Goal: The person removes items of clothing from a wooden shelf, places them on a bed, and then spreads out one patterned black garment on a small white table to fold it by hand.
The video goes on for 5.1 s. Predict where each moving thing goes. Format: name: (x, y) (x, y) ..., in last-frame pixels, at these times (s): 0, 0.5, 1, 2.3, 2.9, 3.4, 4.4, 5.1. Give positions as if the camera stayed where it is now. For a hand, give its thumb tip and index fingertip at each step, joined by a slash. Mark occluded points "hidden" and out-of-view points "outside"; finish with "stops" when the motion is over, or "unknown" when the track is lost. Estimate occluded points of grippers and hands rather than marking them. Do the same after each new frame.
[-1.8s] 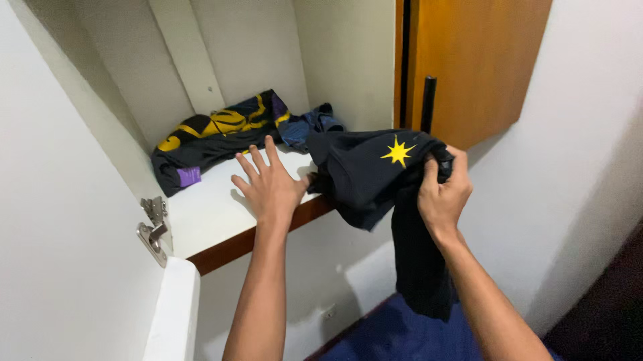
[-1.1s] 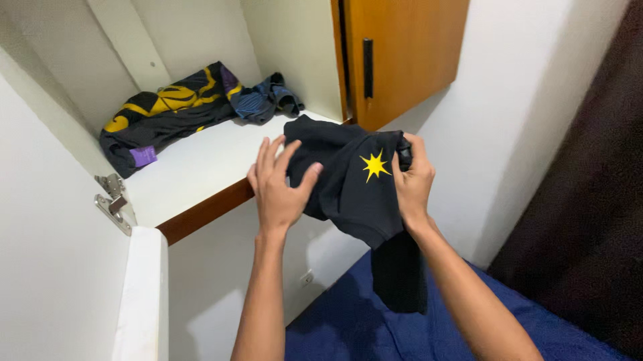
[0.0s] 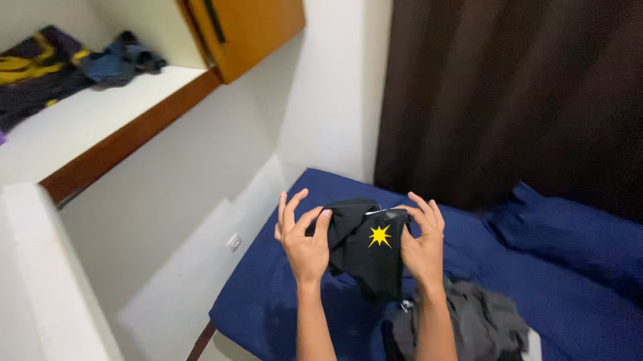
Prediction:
black shirt with yellow star: (368, 246) (498, 343) (642, 359) (522, 326) outside stops
left hand: (328, 212)/(325, 211) (424, 263)/(420, 260) (510, 273)/(501, 266) (449, 326)/(437, 304) (334, 307)/(317, 285) (289, 301)/(265, 280) (93, 182)/(51, 162) (45, 141)/outside
right hand: (396, 221)/(397, 209) (509, 293)/(513, 283) (633, 320)/(640, 309) (510, 355)/(499, 319) (383, 303)/(388, 272) (314, 294)/(315, 258) (152, 164)/(138, 133) (78, 161)/(86, 107)

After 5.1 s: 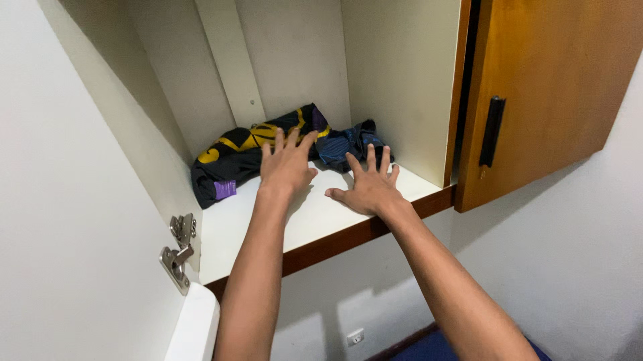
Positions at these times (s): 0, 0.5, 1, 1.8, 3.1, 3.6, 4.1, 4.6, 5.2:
black shirt with yellow and blue print: (266, 148) (269, 144) (264, 142) (307, 162) (466, 259) outside outside hidden outside
left hand: (314, 173)/(310, 131) (314, 160)/(325, 144) (324, 143)/(320, 140) (321, 185)/(336, 151) (468, 282)/(488, 265) outside outside unknown
right hand: (325, 196)/(349, 155) (323, 187)/(343, 155) (320, 187)/(340, 151) (372, 198)/(365, 185) (627, 331)/(605, 296) outside outside unknown

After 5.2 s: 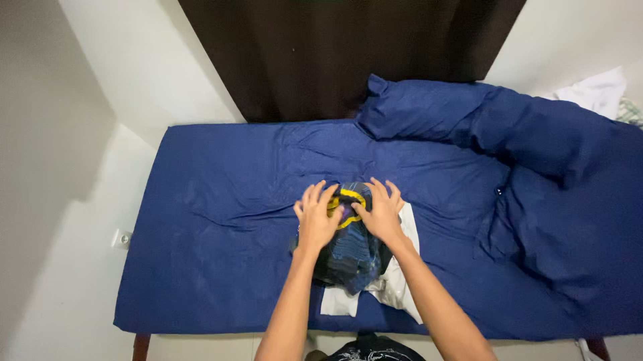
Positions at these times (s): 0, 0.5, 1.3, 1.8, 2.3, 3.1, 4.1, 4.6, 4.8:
black shirt with yellow and blue print: (350, 239) (350, 235) (338, 254) (338, 254) (329, 242) (337, 250) (417, 346) outside outside
left hand: (340, 208)/(334, 191) (351, 240)/(345, 207) (309, 223)/(289, 196) (278, 224)/(253, 200) (320, 240)/(306, 218) (327, 259)/(328, 230) (438, 325)/(447, 321) outside outside
right hand: (353, 209)/(363, 186) (351, 227)/(366, 195) (312, 212)/(322, 179) (301, 221)/(305, 190) (331, 243)/(344, 214) (365, 264)/(374, 257) outside outside outside

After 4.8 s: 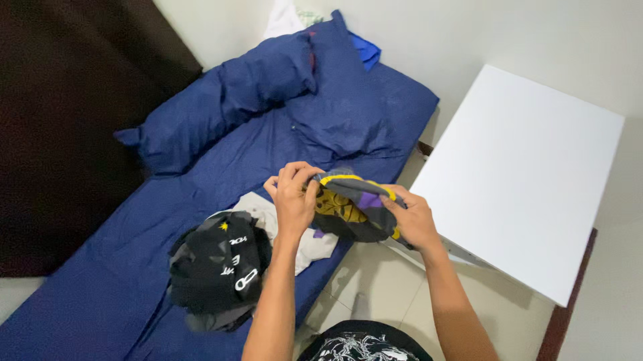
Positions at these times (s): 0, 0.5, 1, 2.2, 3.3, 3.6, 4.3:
black shirt with yellow and blue print: (354, 208) (398, 222) (455, 214) (636, 177) (566, 163) (570, 152) (559, 170)
left hand: (316, 179)/(320, 172) (373, 222)/(365, 201) (353, 200)/(355, 195) (561, 87)/(568, 79) (534, 110)/(535, 92) (546, 131)/(542, 113) (562, 177)/(549, 155)
right hand: (380, 198)/(377, 187) (439, 177)/(427, 174) (543, 201)/(533, 192) outside (634, 142)/outside (608, 158)/(626, 136) (618, 186)/(614, 161)

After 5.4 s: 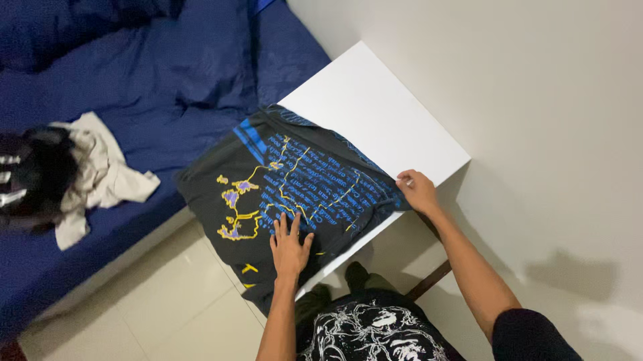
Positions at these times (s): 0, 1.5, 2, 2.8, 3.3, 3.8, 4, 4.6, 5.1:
black shirt with yellow and blue print: (286, 196) (287, 189) (279, 191) (259, 180) (267, 166) (259, 157) (256, 151) (257, 144) (263, 137)
left hand: (311, 235)/(296, 214) (343, 265)/(331, 259) (293, 217)/(274, 209) (232, 161)/(211, 151) (232, 139)/(213, 131) (229, 135)/(213, 127) (222, 131)/(208, 122) (240, 127)/(223, 118) (250, 114)/(233, 104)
right hand: (401, 183)/(402, 177) (401, 199)/(401, 194) (333, 161)/(331, 150) (254, 123)/(253, 110) (249, 99)/(252, 88) (259, 71)/(264, 60) (249, 94)/(245, 75) (260, 98)/(253, 75) (272, 87)/(266, 63)

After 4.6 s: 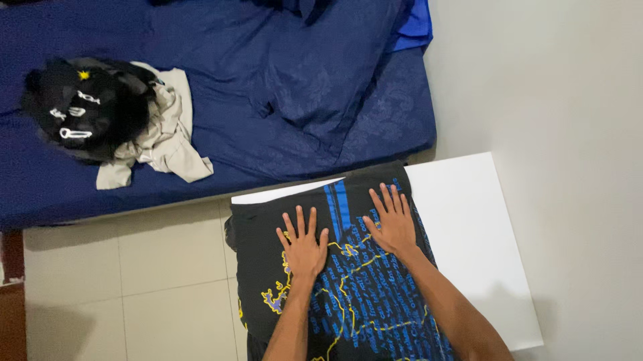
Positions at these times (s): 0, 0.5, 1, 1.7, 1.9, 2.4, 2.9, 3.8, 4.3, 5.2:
black shirt with yellow and blue print: (337, 271) (348, 269) (348, 296) (340, 316) (336, 316) (339, 331) (336, 338) (338, 346) (347, 321) (329, 321)
left hand: (326, 233)/(312, 210) (346, 230)/(332, 206) (358, 249)/(345, 224) (347, 313)/(336, 289) (362, 341)/(356, 315) outside outside outside outside outside
right hand: (365, 219)/(373, 191) (387, 220)/(396, 191) (407, 239)/(417, 213) (455, 291)/(461, 272) (468, 320)/(472, 297) outside outside outside outside outside/(288, 357)

